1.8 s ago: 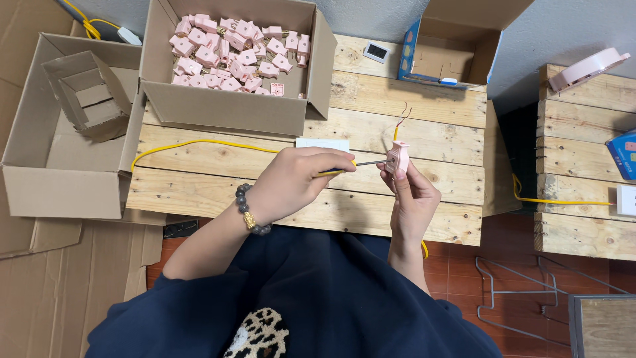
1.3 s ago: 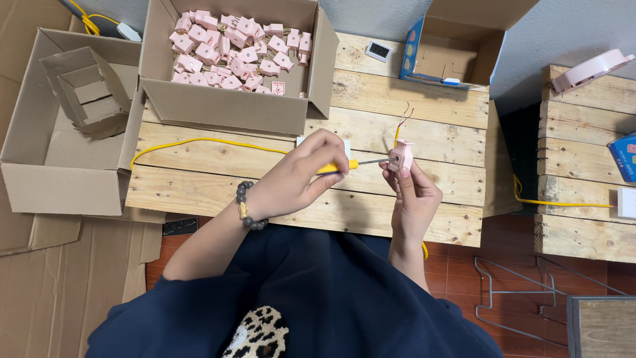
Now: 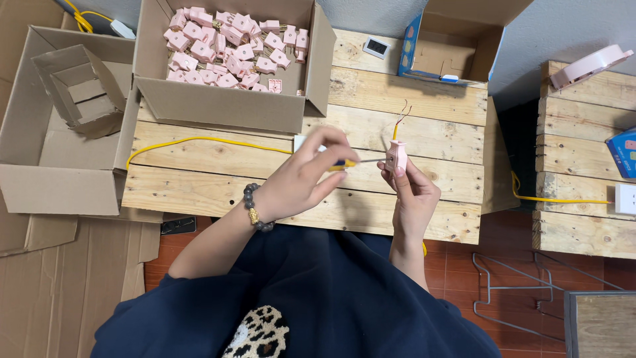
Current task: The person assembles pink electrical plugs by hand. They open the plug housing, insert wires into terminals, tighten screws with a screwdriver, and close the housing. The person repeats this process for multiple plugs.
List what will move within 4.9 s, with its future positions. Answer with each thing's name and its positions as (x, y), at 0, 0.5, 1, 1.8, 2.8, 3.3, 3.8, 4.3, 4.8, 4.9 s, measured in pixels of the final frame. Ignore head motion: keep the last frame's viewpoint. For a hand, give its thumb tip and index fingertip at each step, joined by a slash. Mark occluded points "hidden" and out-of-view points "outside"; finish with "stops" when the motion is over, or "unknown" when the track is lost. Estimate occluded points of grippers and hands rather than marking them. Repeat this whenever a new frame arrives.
yellow and blue screwdriver: (351, 162) (362, 161) (370, 164) (355, 149) (346, 151) (338, 160) (338, 175) stops
pink plug body with prongs: (399, 157) (402, 160) (405, 159) (361, 170) (387, 172) (373, 169) (377, 169) (380, 171) (371, 170) (371, 169)
pink plug cover: (394, 156) (398, 159) (401, 158) (362, 168) (388, 170) (373, 167) (378, 167) (380, 171) (372, 169) (372, 168)
left hand: (349, 176)/(356, 151) (348, 168)/(355, 162) (355, 171)/(351, 154) (366, 157)/(343, 157) (352, 155)/(334, 165) (344, 163)/(328, 171) (335, 180)/(326, 179) (337, 183)/(331, 178) (333, 177)/(331, 179) (334, 177)/(331, 180)
right hand: (395, 167)/(401, 151) (400, 169)/(407, 154) (405, 168)/(410, 155) (369, 173)/(363, 169) (394, 177)/(387, 170) (381, 172)/(376, 164) (384, 172)/(381, 165) (388, 176)/(385, 167) (377, 174)/(375, 166) (377, 173)/(376, 165)

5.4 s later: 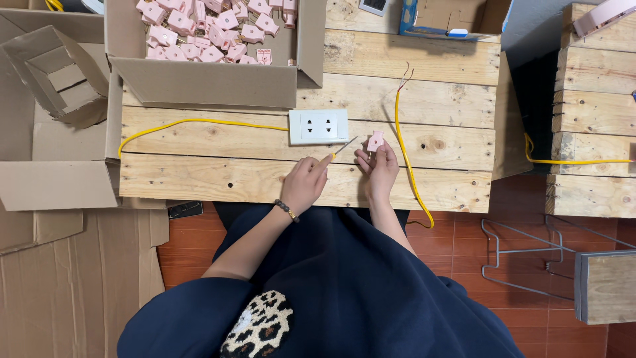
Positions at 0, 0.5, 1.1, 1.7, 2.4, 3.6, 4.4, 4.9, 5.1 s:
yellow and blue screwdriver: (333, 155) (349, 158) stops
pink plug body with prongs: (375, 143) (385, 139) (383, 156) (379, 151) (372, 172) (387, 167) (426, 173) (456, 162) (457, 151)
pink plug cover: (375, 142) (385, 137) (388, 154) (264, 121) (249, 148) stops
yellow cable with stripped ends: (406, 160) (406, 160) (406, 160) (406, 160) (406, 160) (406, 160) (403, 143) (407, 169) (390, 188)
left hand: (324, 169)/(330, 157) (344, 167)/(346, 146) (387, 166)/(399, 138) (276, 133)/(263, 118) (339, 168)/(347, 150) (384, 189)/(380, 180) (404, 99)/(401, 79) (404, 103)/(406, 98) (397, 128)/(400, 131)
right hand: (382, 147)/(380, 139) (397, 144)/(385, 133) (396, 158)/(378, 149) (394, 157)/(377, 147) (393, 166)/(369, 168) (400, 174)/(385, 155) (441, 173)/(420, 167) (470, 166)/(451, 155) (474, 158)/(456, 142)

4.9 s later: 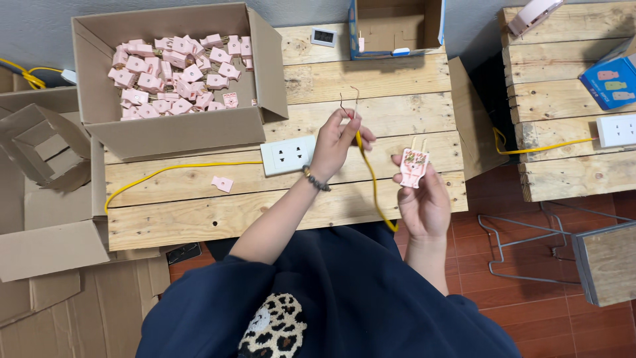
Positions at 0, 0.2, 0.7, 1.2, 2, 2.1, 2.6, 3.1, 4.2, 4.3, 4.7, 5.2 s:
pink plug body with prongs: (413, 167) (410, 157) (370, 174) (365, 178) (367, 177) (368, 176) (365, 173) (364, 173) (363, 183) stops
yellow cable with stripped ends: (374, 180) (354, 202) (346, 248) (343, 250) (344, 240) (344, 240) (357, 229) (369, 217) (376, 217) stops
left hand: (357, 120)/(360, 116) (348, 146)/(353, 148) (358, 202)/(356, 207) (355, 202)/(354, 211) (351, 194)/(355, 206) (345, 190)/(352, 202) (358, 197)/(346, 189) (346, 181)/(344, 174) (353, 184)/(356, 181) (351, 180)/(353, 183) (347, 176)/(353, 174) (349, 177)/(350, 173)
right hand: (427, 169)/(407, 161) (427, 161)/(408, 149) (384, 176)/(372, 154) (378, 183)/(369, 158) (376, 180)/(376, 157) (376, 178)/(376, 156) (375, 175)/(383, 152) (375, 174)/(384, 151) (370, 183)/(373, 159) stops

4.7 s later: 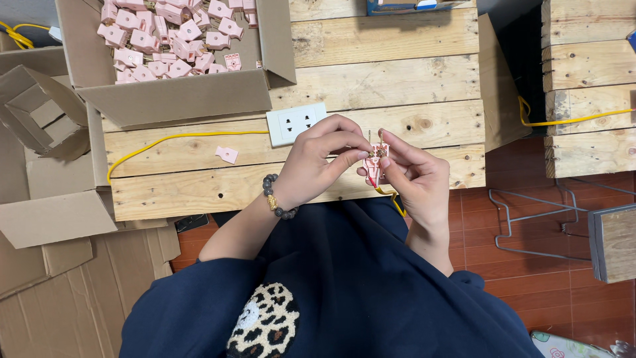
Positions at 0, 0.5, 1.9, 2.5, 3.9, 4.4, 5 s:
pink plug body with prongs: (377, 159) (376, 159) (380, 151) (375, 155) (370, 174) (366, 178) (372, 170)
yellow cable with stripped ends: (393, 196) (392, 196) (379, 184) (380, 186) (377, 184) stops
left hand: (363, 147)/(370, 145) (364, 148)/(366, 144) (371, 149)/(370, 135) (357, 156)/(365, 135) (375, 140)/(370, 145) (372, 141)/(366, 150) (370, 139)/(368, 147)

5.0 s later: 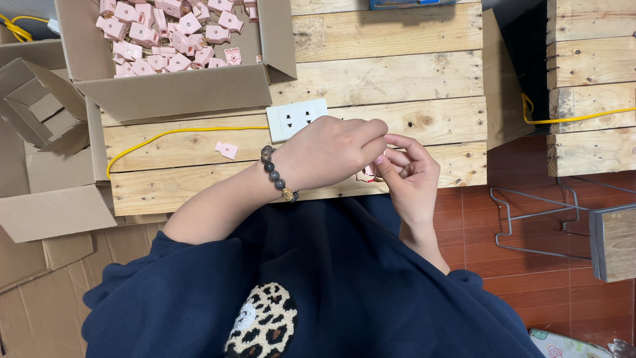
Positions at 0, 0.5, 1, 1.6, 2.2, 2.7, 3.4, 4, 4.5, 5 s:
pink plug body with prongs: (372, 169) (372, 167) (376, 170) (373, 172) (377, 162) (380, 154) (376, 158) (376, 152) stops
left hand: (371, 138)/(368, 146) (367, 142)/(370, 145) (376, 135)/(371, 144) (374, 136)/(371, 141) (379, 140)/(375, 144) (370, 146)/(377, 144) (366, 148)/(367, 147) (364, 150)/(366, 149) stops
right hand: (378, 158)/(384, 138) (377, 157)/(384, 141) (385, 156)/(389, 143) (386, 157)/(389, 145) (387, 153)/(391, 140) (394, 149)/(398, 136) (387, 151)/(390, 142) (377, 144)/(383, 145) (375, 145)/(402, 146) (379, 148)/(394, 145)

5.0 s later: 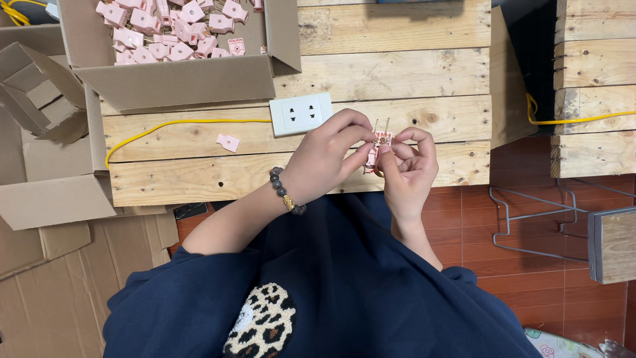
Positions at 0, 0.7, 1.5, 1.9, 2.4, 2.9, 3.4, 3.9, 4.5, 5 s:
pink plug body with prongs: (379, 149) (376, 149) (371, 156) (371, 156) (369, 155) (372, 156) (372, 158) (369, 161) (376, 155) (378, 156)
left hand: (367, 142)/(367, 144) (366, 140)/(370, 139) (362, 142)/(366, 144) (364, 182)/(371, 147) (361, 163)/(365, 155) (362, 152)/(364, 153) (362, 145)/(367, 148) (364, 152)/(359, 157) (365, 154)/(371, 146) (363, 149)/(372, 144)
right hand: (385, 145)/(400, 141) (385, 143)/(393, 140) (382, 145)/(384, 142) (376, 147)/(377, 144) (371, 147)/(378, 141) (367, 154)/(377, 134) (368, 158)/(378, 137) (358, 164)/(367, 142) (373, 153)/(384, 135) (376, 153)/(387, 134)

